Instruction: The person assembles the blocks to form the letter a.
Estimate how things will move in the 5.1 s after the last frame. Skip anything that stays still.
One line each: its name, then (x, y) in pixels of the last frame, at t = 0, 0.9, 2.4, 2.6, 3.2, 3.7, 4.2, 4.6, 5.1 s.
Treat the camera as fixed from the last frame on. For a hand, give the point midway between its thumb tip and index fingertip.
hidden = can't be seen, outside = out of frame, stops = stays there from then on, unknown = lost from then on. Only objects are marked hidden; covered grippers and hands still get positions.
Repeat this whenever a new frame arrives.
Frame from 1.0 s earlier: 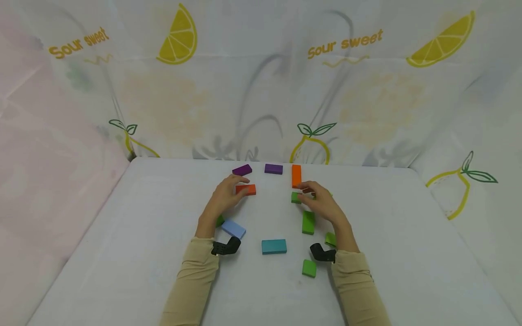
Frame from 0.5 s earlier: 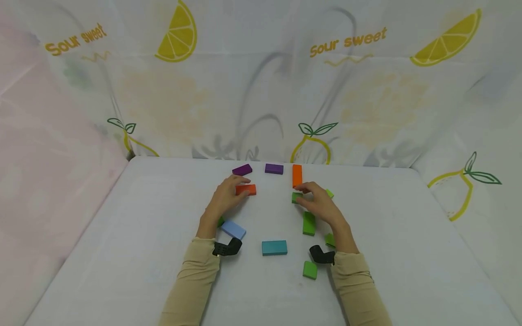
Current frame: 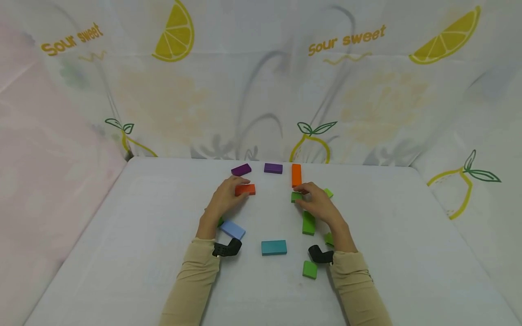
red-orange rectangular block: (245, 189) (246, 190) (254, 192) (257, 193) (267, 197) (272, 198) (275, 198) stops
left hand: (244, 189) (243, 190) (250, 192) (254, 193) (264, 197) (269, 199) stops

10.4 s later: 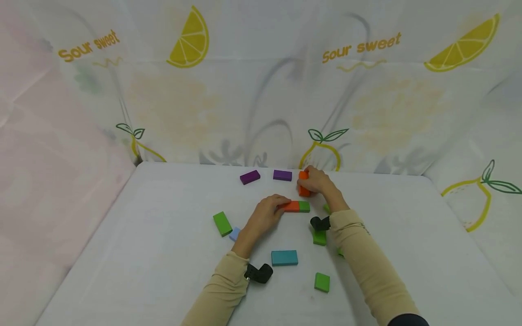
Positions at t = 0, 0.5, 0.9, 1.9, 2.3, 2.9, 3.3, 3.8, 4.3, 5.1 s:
right hand: (299, 176) (298, 178) (297, 180) (295, 183) (295, 183) (296, 182) (299, 197) (301, 199) (301, 199) (304, 191)

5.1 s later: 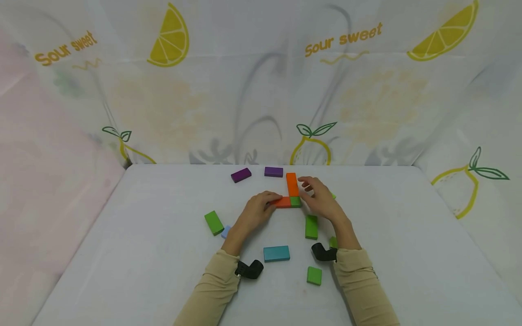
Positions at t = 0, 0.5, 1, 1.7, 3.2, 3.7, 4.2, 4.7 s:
left hand: (275, 202) (275, 202) (276, 199) (271, 182) (271, 171) stops

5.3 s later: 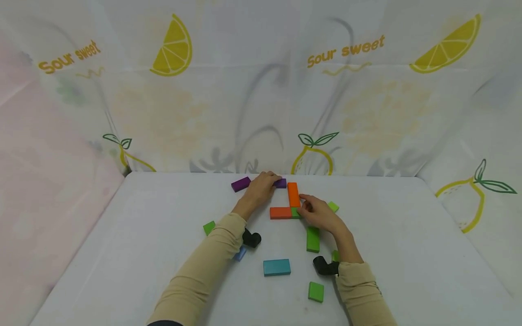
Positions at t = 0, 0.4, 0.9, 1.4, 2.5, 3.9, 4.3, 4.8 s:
left hand: (274, 182) (275, 183) (275, 183) (275, 183) (276, 183) (239, 180) stops

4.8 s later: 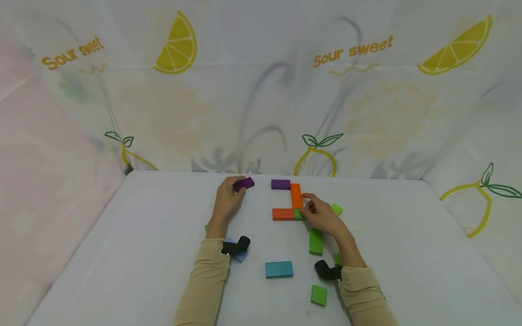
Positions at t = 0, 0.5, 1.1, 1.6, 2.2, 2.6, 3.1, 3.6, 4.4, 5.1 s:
dark magenta-purple block: (244, 184) (244, 184) (244, 184) (246, 184) (249, 185) (249, 185) (250, 185) (251, 185) (255, 186) (256, 187)

